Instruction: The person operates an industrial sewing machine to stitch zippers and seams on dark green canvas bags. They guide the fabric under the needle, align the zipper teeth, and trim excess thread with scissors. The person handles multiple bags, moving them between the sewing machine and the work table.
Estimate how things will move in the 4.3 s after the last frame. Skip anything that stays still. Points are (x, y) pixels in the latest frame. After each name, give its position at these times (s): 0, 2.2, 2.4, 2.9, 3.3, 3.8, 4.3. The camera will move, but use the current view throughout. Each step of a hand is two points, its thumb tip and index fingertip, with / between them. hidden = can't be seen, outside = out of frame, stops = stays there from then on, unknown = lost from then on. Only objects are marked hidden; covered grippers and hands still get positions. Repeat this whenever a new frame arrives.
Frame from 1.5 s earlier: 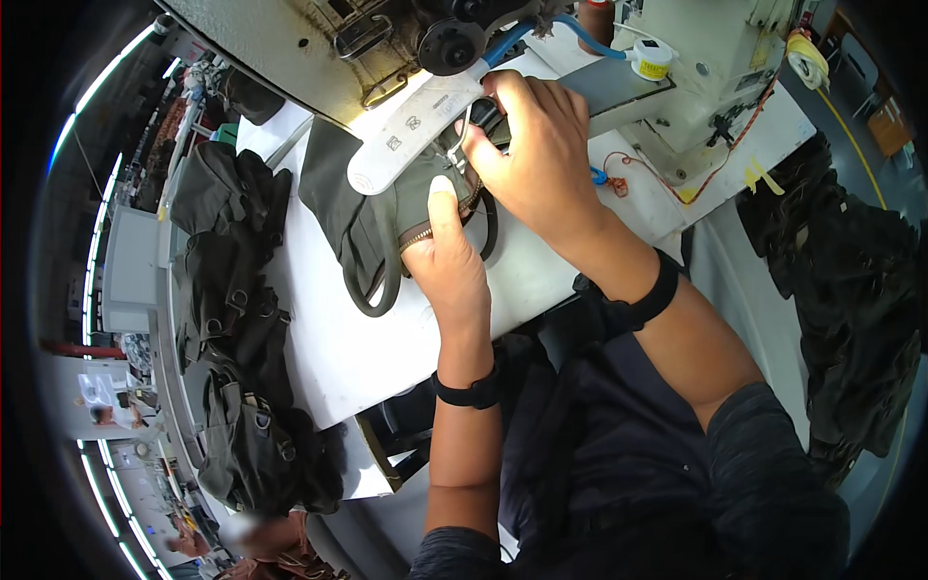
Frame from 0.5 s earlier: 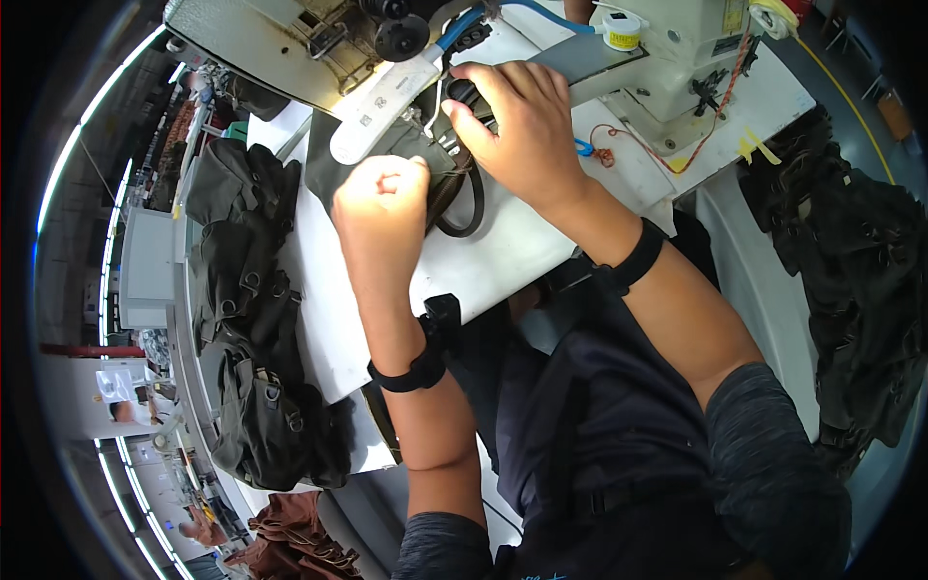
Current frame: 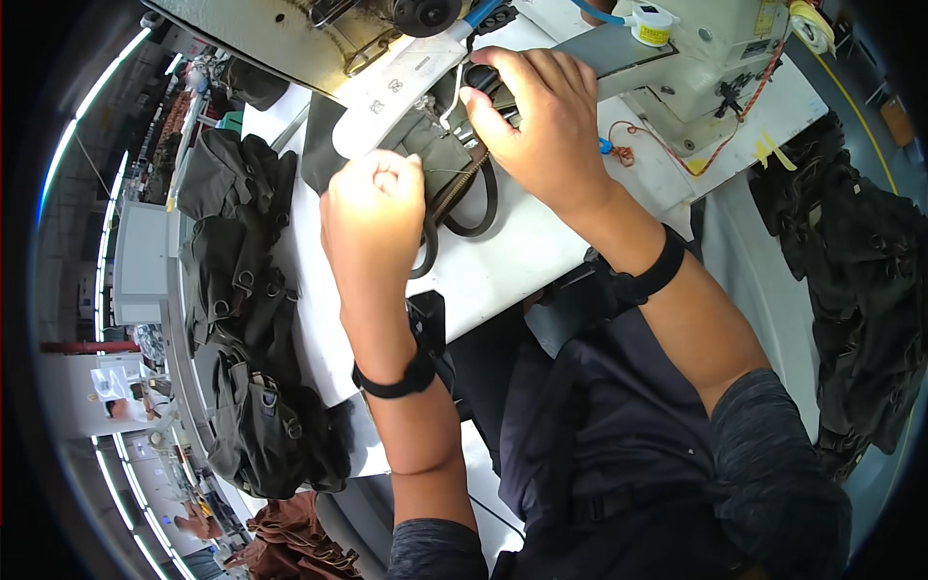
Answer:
dark green canvas bag with zipper and handles: (384, 157) (357, 168) (373, 170) (365, 171) (365, 173) (366, 176) (356, 175)
left hand: (410, 170)/(397, 181) (430, 189)/(442, 153) (426, 187)/(439, 157) (422, 185)/(432, 155) (429, 182)/(439, 149) (431, 188)/(444, 153) (425, 184)/(436, 154)

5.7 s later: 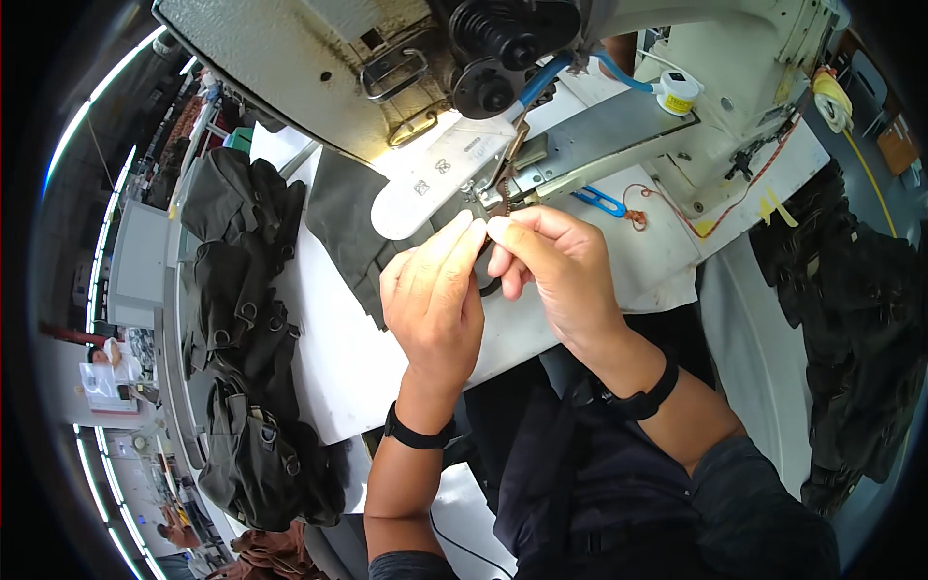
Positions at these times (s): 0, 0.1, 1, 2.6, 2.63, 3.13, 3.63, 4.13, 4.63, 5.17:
dark green canvas bag with zipper and handles: (374, 239) (371, 238) (374, 243) (365, 235) (366, 236) (369, 228) (369, 232) (377, 222) (379, 225) (422, 338)
left hand: (459, 258)/(477, 228) (457, 256)/(475, 225) (456, 234)/(462, 211) (461, 222)/(463, 210) (462, 222)/(463, 210) (459, 214)/(461, 204) (459, 217)/(460, 209) (424, 185)/(439, 147) (440, 175)/(458, 137) (441, 220)/(425, 212)
right hand: (501, 222)/(492, 238) (500, 219)/(491, 235) (490, 194)/(483, 234) (486, 167)/(494, 188) (486, 167)/(494, 188) (487, 165)/(493, 179) (484, 167)/(492, 182) (753, 139)/(730, 119) (581, 174)/(565, 161) (489, 172)/(498, 182)

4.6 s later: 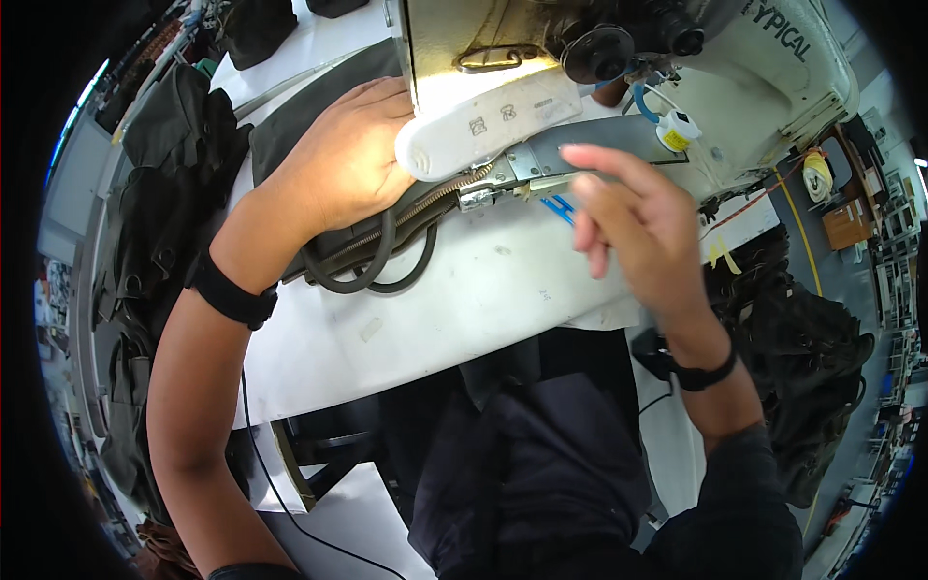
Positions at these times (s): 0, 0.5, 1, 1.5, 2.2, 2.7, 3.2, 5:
dark green canvas bag with zipper and handles: (345, 181) (369, 322) (401, 341) (406, 332) (409, 333) (397, 341) (414, 333) (397, 334)
left hand: (430, 143)/(459, 109) (419, 191)/(398, 180) (448, 180)/(446, 182) (444, 170)/(464, 151) (436, 177)/(452, 160) (438, 183)/(448, 167) (448, 173)/(456, 154) (389, 182)/(389, 157)
right hand: (589, 180)/(568, 163) (492, 152)/(494, 166) (491, 156)/(501, 169) (496, 171)/(508, 186) unknown

